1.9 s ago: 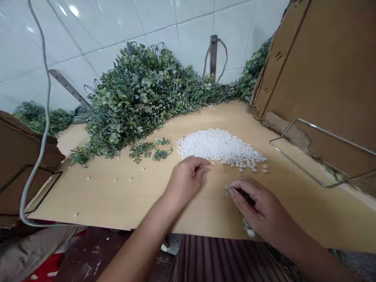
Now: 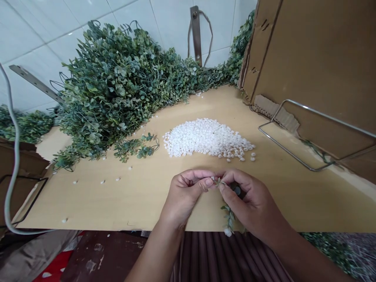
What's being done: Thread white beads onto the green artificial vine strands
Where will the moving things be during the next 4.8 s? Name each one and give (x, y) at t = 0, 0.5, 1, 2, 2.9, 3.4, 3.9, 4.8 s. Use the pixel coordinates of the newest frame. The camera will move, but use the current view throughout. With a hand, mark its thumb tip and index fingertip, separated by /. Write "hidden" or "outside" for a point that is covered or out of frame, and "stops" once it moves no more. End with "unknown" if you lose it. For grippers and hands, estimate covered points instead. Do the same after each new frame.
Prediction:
green artificial vine sprig: (228, 208) (228, 209) (226, 211) (230, 182) (243, 243) (232, 226) (232, 224) (236, 233)
small white bead: (213, 179) (214, 180) (216, 182) (242, 164) hidden hidden hidden hidden
left hand: (219, 180)/(213, 176) (222, 182)/(216, 177) (225, 183)/(217, 180) (227, 203)/(228, 200) (213, 183)/(225, 190) (187, 156)/(192, 155) (198, 156)/(200, 158) (222, 182)/(215, 179)
right hand: (222, 184)/(222, 194) (222, 185)/(221, 193) (220, 184)/(220, 194) (234, 169)/(240, 171) (217, 195)/(210, 195) (217, 185)/(228, 203) (218, 182)/(219, 195) (220, 185)/(227, 203)

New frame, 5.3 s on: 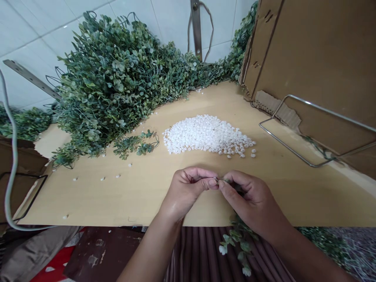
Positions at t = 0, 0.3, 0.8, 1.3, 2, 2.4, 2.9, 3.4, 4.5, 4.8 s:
green artificial vine sprig: (238, 231) (239, 233) (240, 233) (242, 235) (246, 239) (245, 240) hidden hidden hidden hidden
green artificial vine sprig: (147, 143) (147, 143) (147, 143) (147, 143) (147, 143) (147, 143) (145, 143) (150, 132) (229, 189) (233, 196)
left hand: (226, 180)/(217, 178) (229, 183)/(219, 180) (224, 182)/(219, 178) (225, 183)/(222, 181) (219, 183)/(222, 182) (226, 185)/(225, 183) (148, 153)/(146, 143) (139, 148)/(149, 136) (188, 148)/(193, 151) (193, 148)/(197, 149)

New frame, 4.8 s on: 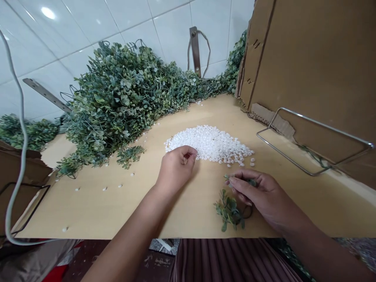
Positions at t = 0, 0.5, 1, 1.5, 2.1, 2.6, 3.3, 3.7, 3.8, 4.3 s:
green artificial vine sprig: (233, 205) (232, 221) (230, 220) (232, 221) (237, 228) (233, 204) (239, 201) (224, 195) (220, 195) (221, 185)
small white bead: hidden (215, 182) (216, 183) (218, 185) (223, 187) (248, 189) (307, 195) (256, 205) (248, 206) hidden
left hand: (194, 158)/(198, 158) (220, 183)/(218, 179) (223, 185)/(218, 181) (227, 188)/(219, 185) (234, 191)/(223, 186) (218, 202)/(223, 193) (212, 191)/(218, 185) (217, 188)/(220, 185) (217, 189)/(219, 183) (215, 188)/(213, 172)
right hand: (227, 179)/(227, 188) (222, 185)/(218, 195) (224, 187)/(224, 200) (225, 188)/(225, 201) (225, 188)/(225, 200) (233, 173)/(233, 176) (293, 172)/(277, 201) (230, 198)/(223, 188) (225, 196)/(218, 185) (228, 189)/(226, 190)

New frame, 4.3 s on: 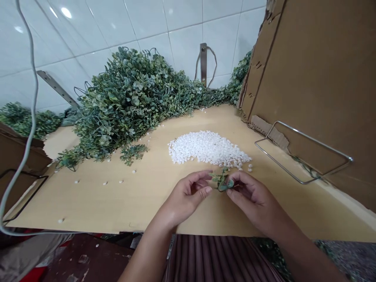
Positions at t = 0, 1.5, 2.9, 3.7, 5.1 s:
green artificial vine sprig: (223, 182) (228, 213) (218, 211) (217, 210) (220, 217)
small white bead: hidden (254, 236) (236, 234) (236, 234) (236, 238)
small white bead: hidden hidden hidden (206, 186) (212, 192)
left hand: (215, 187)/(214, 174) (219, 187)/(221, 191) (210, 177)/(210, 178) (215, 188)/(207, 186) (221, 195)/(214, 192)
right hand: (227, 189)/(225, 190) (223, 193)/(220, 199) (213, 189)/(211, 196) (213, 191)/(212, 196) (220, 197)/(218, 204)

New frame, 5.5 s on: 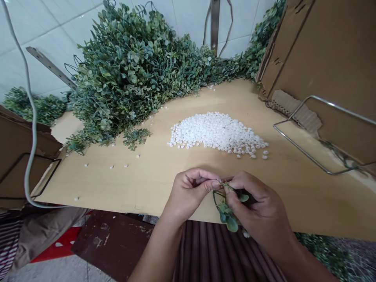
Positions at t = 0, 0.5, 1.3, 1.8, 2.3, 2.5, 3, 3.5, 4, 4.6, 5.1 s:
green artificial vine sprig: (229, 209) (229, 210) (230, 212) (231, 211) (232, 211) (232, 211) (233, 212) (233, 214) (234, 214) (231, 208) (230, 198)
small white bead: (246, 234) (247, 235) (247, 238) (248, 237) (250, 238) (250, 238) (253, 239) (252, 240) (252, 240) (247, 235) hidden
small white bead: (220, 181) (220, 181) (220, 183) (221, 181) (224, 181) (224, 181) (224, 181) (223, 182) (222, 182) (221, 176) (238, 203)
left hand: (227, 181)/(219, 181) (227, 182)/(218, 181) (231, 184)/(221, 183) (229, 182)/(223, 181) (234, 182)/(226, 180) (234, 182)/(226, 181) (234, 184)/(226, 182) (230, 185)/(227, 182) (232, 183)/(225, 182) (225, 202)/(221, 195) (219, 197)/(213, 197)
right hand: (229, 188)/(226, 196) (229, 188)/(226, 196) (227, 187)/(227, 197) (228, 186)/(226, 194) (229, 185)/(228, 195) (229, 185)/(228, 194) (229, 185)/(226, 193) (228, 186)/(225, 193) (228, 186)/(225, 193) (224, 180)/(223, 187) (246, 195)/(248, 172)

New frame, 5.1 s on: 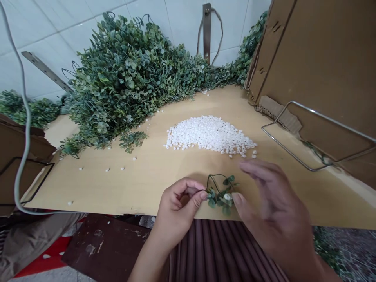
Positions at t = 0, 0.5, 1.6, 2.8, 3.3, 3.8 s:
left hand: (211, 193)/(205, 194) (208, 184)/(207, 188) (204, 163)/(204, 160) (215, 179)/(211, 177) (216, 180)/(211, 178) (218, 181)/(213, 180)
right hand: (234, 190)/(235, 168) (213, 193)/(209, 198) (216, 178)/(220, 195) (216, 182)/(228, 199) stops

